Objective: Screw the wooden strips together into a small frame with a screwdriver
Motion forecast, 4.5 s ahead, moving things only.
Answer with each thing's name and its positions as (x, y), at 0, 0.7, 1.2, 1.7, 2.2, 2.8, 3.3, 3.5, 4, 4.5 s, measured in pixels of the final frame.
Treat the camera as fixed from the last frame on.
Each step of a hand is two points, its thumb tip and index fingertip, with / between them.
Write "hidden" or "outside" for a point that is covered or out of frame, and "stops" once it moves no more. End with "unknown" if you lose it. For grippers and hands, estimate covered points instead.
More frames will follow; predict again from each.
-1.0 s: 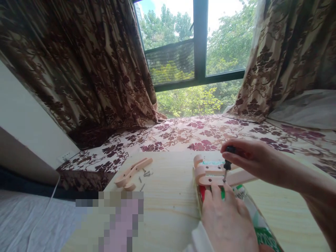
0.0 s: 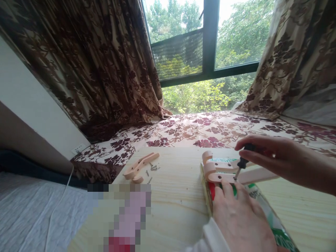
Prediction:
left hand: (261, 208)/(237, 186) (282, 239)/(247, 196) outside/(249, 194) (283, 250)/(253, 202) outside/(252, 203) (278, 240)/(250, 198) (272, 238)/(247, 194) (264, 230)/(248, 191) (264, 227)/(243, 191) (260, 226)/(242, 192)

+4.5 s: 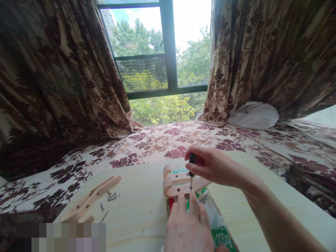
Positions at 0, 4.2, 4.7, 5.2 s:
right hand: (187, 166)/(190, 166) (185, 154)/(192, 162) (185, 156)/(193, 162) (187, 157)/(190, 160)

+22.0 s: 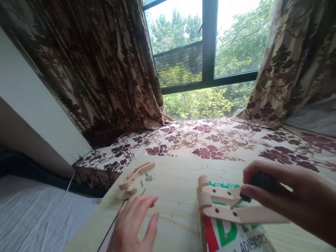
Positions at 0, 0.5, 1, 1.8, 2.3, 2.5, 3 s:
black-handled screwdriver: (252, 190) (255, 191) (254, 185) (252, 180) (255, 178) (258, 178) (260, 175)
right hand: (242, 189)/(248, 193) (246, 191)/(250, 194) (243, 183)/(251, 192) (244, 179)/(254, 187) (248, 178)/(254, 183) (249, 178)/(257, 183) (251, 176)/(259, 180)

